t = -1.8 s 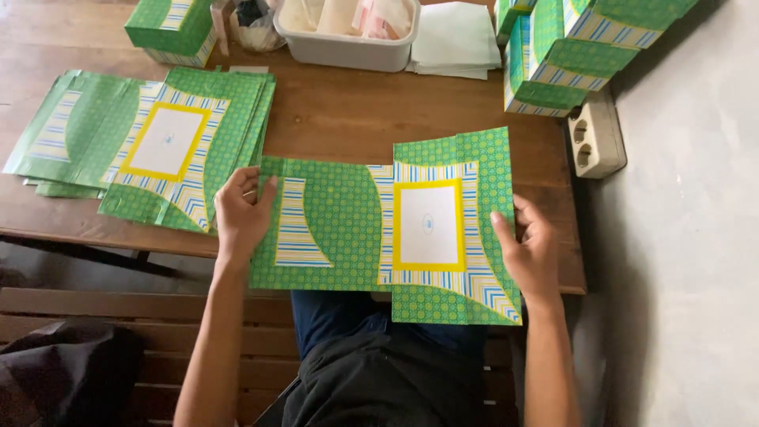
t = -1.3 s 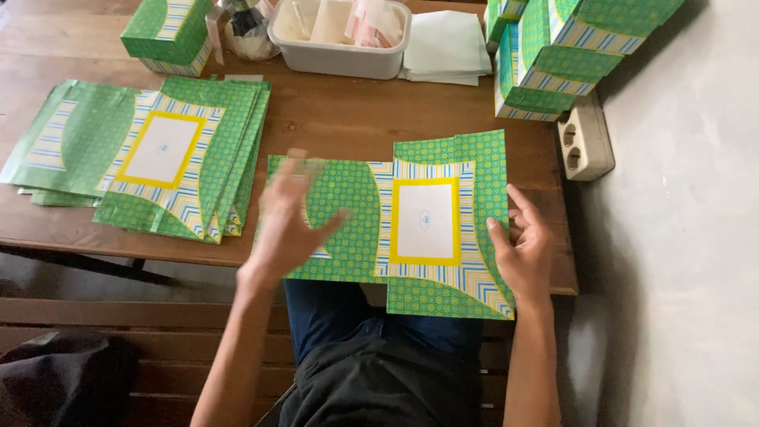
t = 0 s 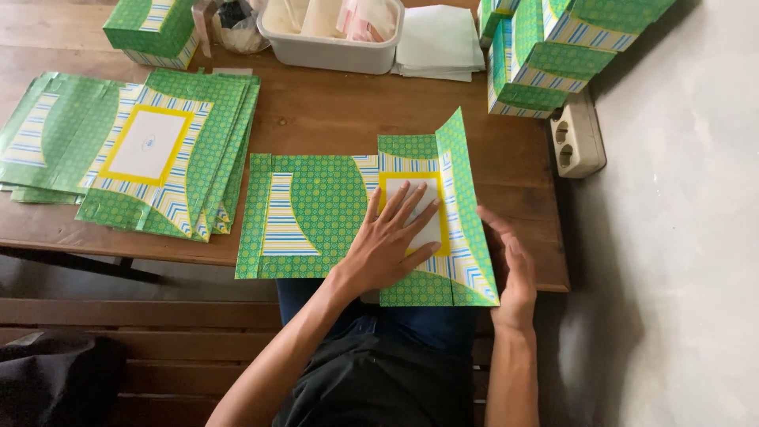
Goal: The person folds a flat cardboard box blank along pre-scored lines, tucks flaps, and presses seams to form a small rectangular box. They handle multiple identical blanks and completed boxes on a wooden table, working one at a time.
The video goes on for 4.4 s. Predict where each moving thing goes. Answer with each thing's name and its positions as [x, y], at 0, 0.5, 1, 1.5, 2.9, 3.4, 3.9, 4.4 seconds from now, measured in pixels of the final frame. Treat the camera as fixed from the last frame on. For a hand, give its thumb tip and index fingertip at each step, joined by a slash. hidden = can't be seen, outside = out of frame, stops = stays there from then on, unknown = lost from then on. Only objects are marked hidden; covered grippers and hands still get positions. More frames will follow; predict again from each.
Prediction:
green patterned cardboard box blank: [370, 218] [360, 210] stops
left hand: [439, 248]/[440, 204] [415, 246]/[435, 198] [442, 233]/[440, 190] [436, 230]/[435, 188] [433, 227]/[427, 188] stops
right hand: [514, 242]/[481, 205] [440, 250]/[421, 216] [411, 263]/[407, 244] [446, 280]/[447, 249] [441, 194]/[438, 163] [440, 193]/[443, 162] [439, 270]/[443, 229] [436, 280]/[442, 241]

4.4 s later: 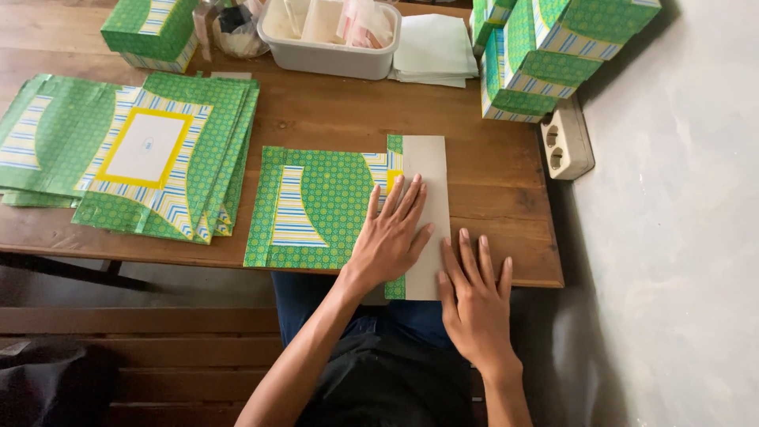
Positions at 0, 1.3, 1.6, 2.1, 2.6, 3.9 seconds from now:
left hand: [433, 228]/[424, 185] [431, 229]/[424, 190] [432, 229]/[424, 185] [432, 229]/[426, 189] [433, 228]/[427, 190] [427, 212]/[401, 162]
right hand: [438, 278]/[442, 240] [444, 242]/[441, 206] [443, 292]/[444, 251] [438, 220]/[437, 190] [436, 183]/[438, 154] [406, 250]/[429, 208]

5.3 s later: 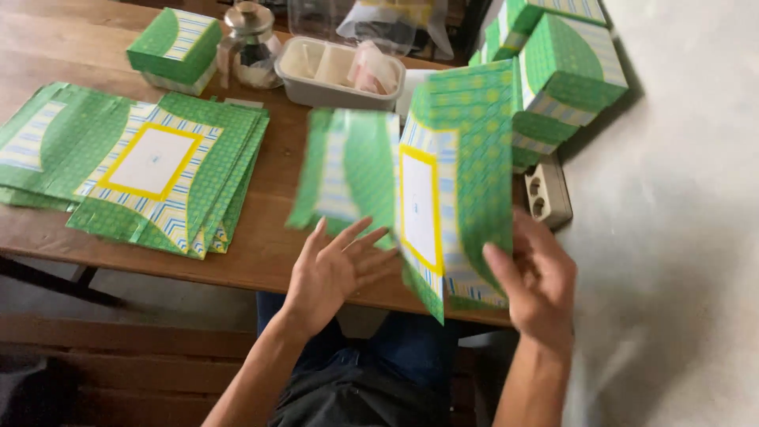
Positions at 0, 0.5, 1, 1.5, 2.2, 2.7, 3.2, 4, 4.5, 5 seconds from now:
green patterned cardboard box blank: [406, 190] [384, 179] [376, 186] [371, 197] [369, 199] [368, 198] [368, 198] [369, 200] [367, 194] [369, 193]
left hand: [324, 222]/[375, 217] [342, 150]/[310, 111] [347, 135]/[351, 121] [371, 259]/[381, 247] [400, 283]/[390, 231] [399, 284]/[388, 231] [405, 310]/[392, 235] [397, 299]/[391, 242] [398, 293]/[394, 233] [374, 276]/[382, 222]
right hand: [489, 247]/[489, 205] [404, 299]/[366, 284] [381, 297]/[361, 284] [380, 292]/[364, 281] [439, 311]/[451, 280] [438, 308]/[446, 284] [444, 311]/[455, 286] [455, 312]/[451, 298] [404, 286]/[408, 253] [383, 297]/[374, 269]

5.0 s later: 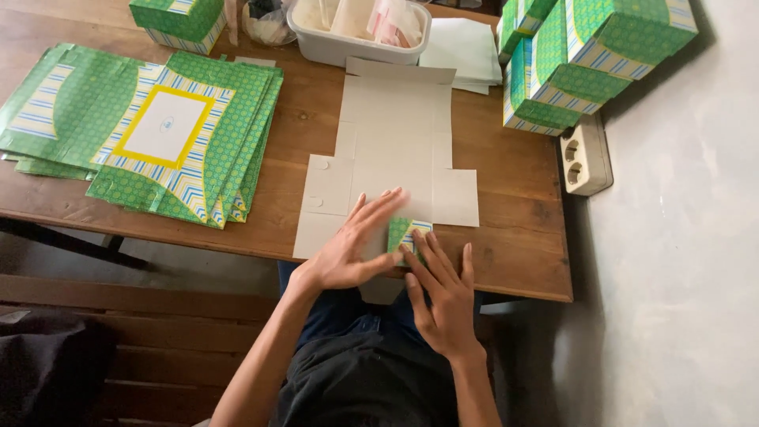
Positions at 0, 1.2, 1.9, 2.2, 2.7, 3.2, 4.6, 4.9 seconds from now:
left hand: [399, 255]/[408, 197] [415, 252]/[420, 215] [415, 252]/[419, 213] [417, 254]/[419, 212] [417, 251]/[417, 213] [418, 249]/[420, 212] [417, 255]/[422, 218] [395, 237]/[386, 209]
right hand: [409, 277]/[399, 247] [418, 247]/[431, 218] [419, 288]/[422, 248] [425, 299]/[425, 259] [427, 254]/[426, 224] [427, 206]/[453, 180] [429, 226]/[436, 196] [432, 215]/[449, 189]

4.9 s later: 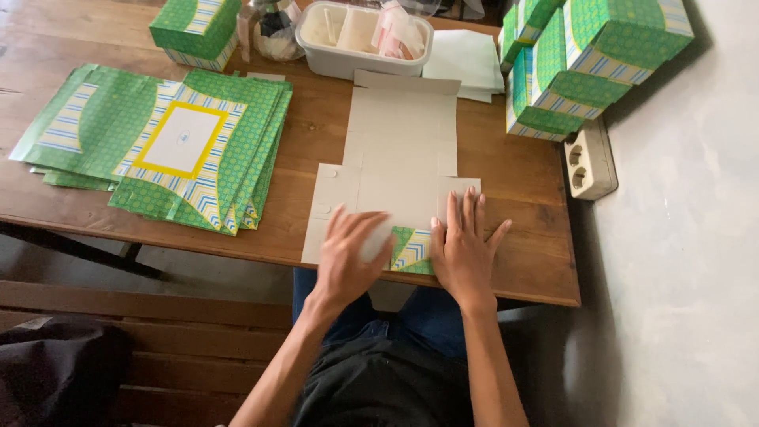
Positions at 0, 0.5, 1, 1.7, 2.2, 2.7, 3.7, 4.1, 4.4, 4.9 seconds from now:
left hand: [397, 241]/[389, 214] [365, 269]/[317, 224] [352, 285]/[300, 232] [384, 285]/[331, 226] [391, 289]/[376, 242] [375, 277]/[371, 248] [362, 277]/[360, 244] [361, 239]/[360, 210] [361, 206]/[326, 172] [362, 250]/[360, 215]
right hand: [434, 219]/[451, 194] [412, 231]/[404, 209] [371, 236]/[372, 205] [368, 236]/[375, 203] [404, 230]/[391, 197] [379, 237]/[378, 209] stops

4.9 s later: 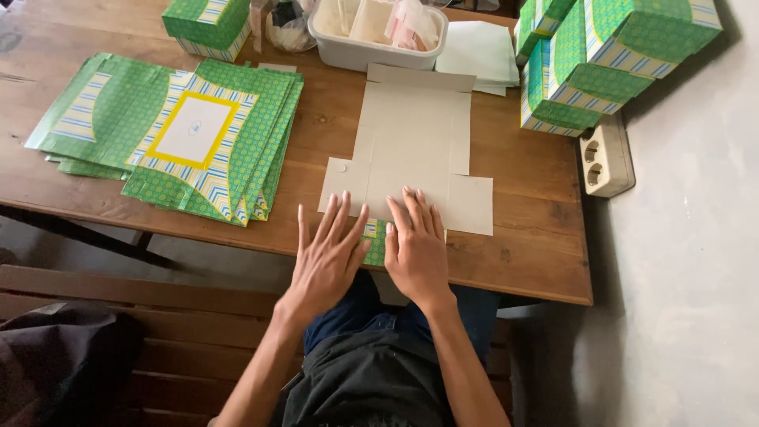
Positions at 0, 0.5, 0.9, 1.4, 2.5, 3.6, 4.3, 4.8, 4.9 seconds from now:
green patterned cardboard box blank: [410, 170] [410, 171] [409, 171] [412, 169] [415, 172] [420, 172] [418, 187] [424, 182] [427, 181]
left hand: [371, 244]/[370, 209] [371, 283]/[367, 240] [372, 237]/[370, 204] [375, 212]/[353, 168] [366, 262]/[372, 235] [370, 239]/[387, 214] [344, 265]/[342, 224] [356, 239]/[323, 203] [356, 228]/[323, 195]
right hand: [390, 227]/[387, 199] [391, 229]/[389, 199] [389, 228]/[387, 201] [390, 227]/[388, 200] [390, 229]/[390, 200] [397, 230]/[390, 213] [468, 284]/[487, 272] [461, 255]/[477, 266] [461, 253]/[477, 266]

